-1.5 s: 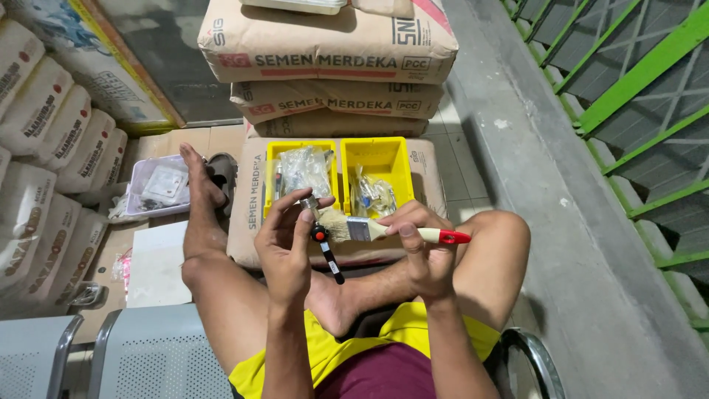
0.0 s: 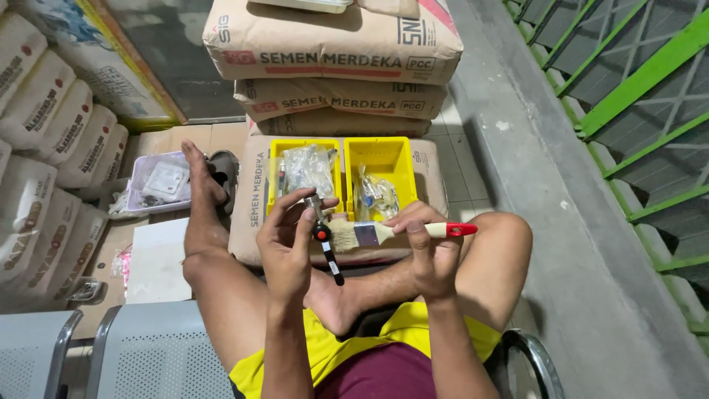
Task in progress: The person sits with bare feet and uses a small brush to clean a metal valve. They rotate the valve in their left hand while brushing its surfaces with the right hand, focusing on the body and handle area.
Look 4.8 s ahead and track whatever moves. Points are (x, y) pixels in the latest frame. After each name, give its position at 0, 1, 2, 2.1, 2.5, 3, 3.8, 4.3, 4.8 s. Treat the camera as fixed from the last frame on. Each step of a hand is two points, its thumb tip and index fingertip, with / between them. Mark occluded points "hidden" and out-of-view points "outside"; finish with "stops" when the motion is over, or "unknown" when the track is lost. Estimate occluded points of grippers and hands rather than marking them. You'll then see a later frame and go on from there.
metal faucet valve with black lever: (322, 234) (323, 234) (325, 235) (323, 232) (322, 232) (322, 233) (323, 235) (318, 231) (340, 253)
paintbrush with red-tipped cream handle: (399, 232) (406, 226) (401, 231) (409, 224) (397, 232) (402, 227) (401, 231) (396, 237) (420, 250)
left hand: (311, 209)/(313, 186) (311, 209)/(314, 189) (315, 210)/(319, 190) (313, 207)/(315, 188) (311, 208)/(313, 188) (304, 209)/(305, 191) (314, 209)/(315, 192) (304, 208)/(306, 193) (343, 226)/(350, 210)
right hand: (412, 218)/(398, 235) (431, 218)/(410, 233) (415, 218)/(399, 235) (432, 216)/(411, 231) (408, 224)/(393, 237) (419, 223)/(399, 232) (417, 223)/(399, 237) (403, 223)/(391, 239) (444, 225)/(416, 243)

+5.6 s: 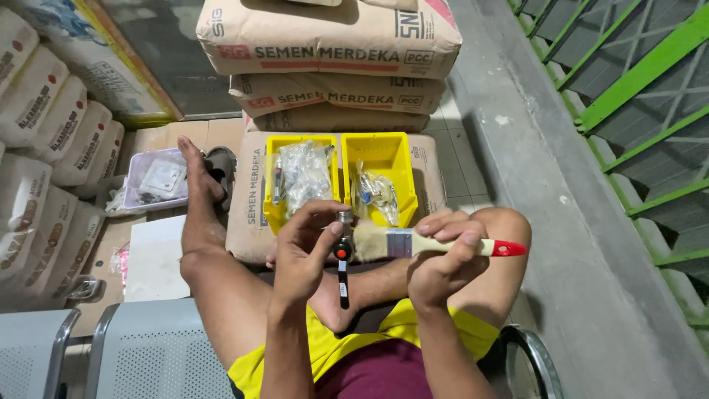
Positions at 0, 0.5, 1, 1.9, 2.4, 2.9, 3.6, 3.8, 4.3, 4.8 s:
metal faucet valve with black lever: (343, 250) (337, 247) (332, 243) (335, 248) (331, 234) (346, 233) (326, 221) (333, 226) (315, 209) (330, 195)
paintbrush with red-tipped cream handle: (435, 244) (418, 233) (421, 234) (416, 233) (404, 224) (416, 217) (400, 220) (408, 212) (396, 219) (407, 205)
left hand: (337, 223)/(343, 208) (331, 217)/(335, 201) (323, 215)/(326, 200) (330, 220)/(336, 202) (321, 207)/(323, 192) (334, 207)/(338, 193) (318, 199)/(320, 186) (329, 206)/(329, 191) (300, 196)/(295, 189) (311, 197)/(302, 203)
right hand: (477, 229)/(440, 246) (449, 211)/(422, 233) (454, 216)/(424, 234) (444, 220)/(416, 232) (421, 212)/(402, 227) (438, 211)/(415, 221) (408, 205)/(395, 222) (424, 200)/(404, 216) (402, 204)/(391, 221) (429, 194)/(408, 205)

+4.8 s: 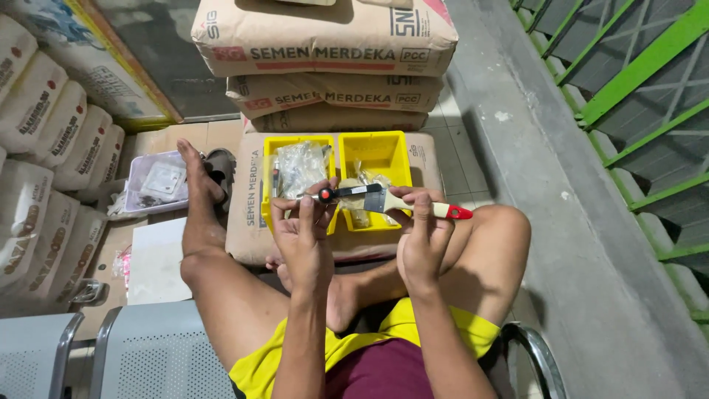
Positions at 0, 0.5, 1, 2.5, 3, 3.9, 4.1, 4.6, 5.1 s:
metal faucet valve with black lever: (326, 195) (322, 196) (331, 191) (318, 164) (330, 169) (323, 171) (326, 171) (329, 171) (344, 185)
paintbrush with red-tipped cream handle: (403, 204) (401, 197) (402, 198) (375, 215) (388, 219) (386, 216) (386, 217) (381, 221) (375, 227)
left hand: (307, 198)/(298, 204) (305, 195)/(296, 205) (312, 199)/(305, 211) (304, 210)/(310, 200) (321, 203)/(327, 197) (314, 201)/(317, 195) (315, 199)/(319, 194) (322, 201)/(323, 189) (324, 207)/(329, 199)
right hand: (425, 193)/(404, 204) (430, 186)/(412, 195) (428, 191)/(410, 197) (391, 204)/(364, 218) (406, 206)/(379, 225) (403, 206)/(378, 226) (404, 204)/(381, 227) (398, 208)/(375, 230) (386, 212)/(370, 238)

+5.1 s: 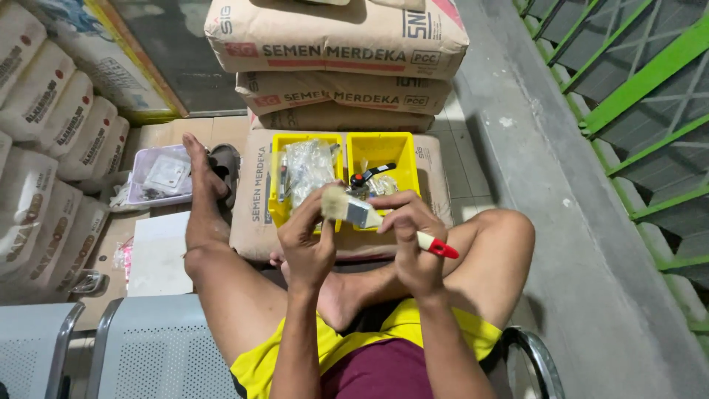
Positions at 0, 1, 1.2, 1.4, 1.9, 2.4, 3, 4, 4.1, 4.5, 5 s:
metal faucet valve with black lever: (357, 183) (333, 180) (335, 178) (332, 177) (333, 182) (334, 178) (344, 177) (327, 180) stops
paintbrush with red-tipped cream handle: (388, 225) (397, 221) (383, 228) (388, 224) (393, 219) (386, 226) (375, 232) (391, 221) (394, 220) (388, 218) (374, 234)
left hand: (336, 204)/(342, 196) (314, 200)/(318, 194) (311, 201)/(317, 196) (314, 200)/(318, 195) (308, 202)/(313, 198) (318, 201)/(324, 197) (321, 199)/(326, 194) (309, 201)/(315, 199) stops
right hand: (400, 210)/(381, 236) (409, 209)/(391, 232) (393, 214)/(377, 237) (394, 213)/(381, 236) (394, 210)/(381, 234) (392, 215)/(380, 241) (383, 223)/(370, 248) (396, 209)/(383, 235) (400, 207)/(386, 233) (389, 214)/(381, 236) (379, 222)/(368, 247)

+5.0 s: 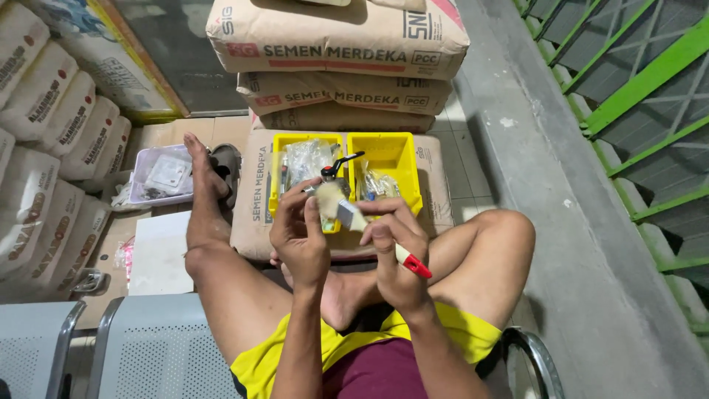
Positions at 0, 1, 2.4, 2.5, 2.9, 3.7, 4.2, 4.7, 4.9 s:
metal faucet valve with black lever: (330, 176) (301, 190) (352, 206) (352, 206) (355, 206) (357, 210) (357, 217) (357, 222) (361, 221)
paintbrush with red-tipped cream handle: (372, 233) (411, 201) (404, 207) stops
left hand: (309, 198)/(316, 197) (290, 193)/(261, 184) (345, 212)/(327, 172) (344, 211)/(326, 172) (347, 214)/(333, 172) (369, 224)/(336, 174) (365, 242)/(351, 188) (361, 251)/(359, 198) (363, 245)/(366, 198)
right hand: (378, 221)/(367, 246) (431, 194)/(433, 183) (386, 217)/(364, 211) (389, 217)/(365, 210) (378, 217)/(366, 228) (382, 219)/(366, 232) (386, 223)/(372, 239) (385, 227)/(373, 246) (393, 227)/(379, 245)

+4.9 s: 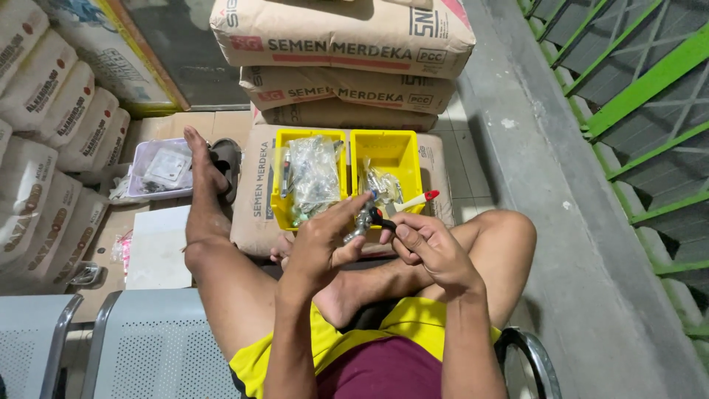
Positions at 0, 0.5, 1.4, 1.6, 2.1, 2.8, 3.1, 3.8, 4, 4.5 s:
metal faucet valve with black lever: (367, 217) (359, 215) (290, 196) (299, 188) (332, 187) (348, 174) (344, 180) (348, 180) (346, 178) (352, 182)
paintbrush with red-tipped cream handle: (408, 205) (408, 205) (408, 205) (408, 205) (394, 205) (447, 173) (454, 175) (447, 189) (448, 185) (436, 200)
left hand: (369, 241)/(372, 194) (375, 233)/(373, 194) (273, 189)/(293, 186) (297, 191)/(303, 170) (337, 201)/(332, 168) (355, 190)/(347, 162) (347, 197)/(340, 168) (352, 199)/(344, 165) stops
right hand: (398, 224)/(383, 242) (388, 213)/(374, 229) (548, 267)/(532, 273) (480, 250)/(512, 237) (387, 202)/(387, 197) (451, 175)/(441, 169) (448, 176)/(440, 172) (435, 188)/(420, 186) (436, 186)/(421, 184) (410, 195)/(400, 197)

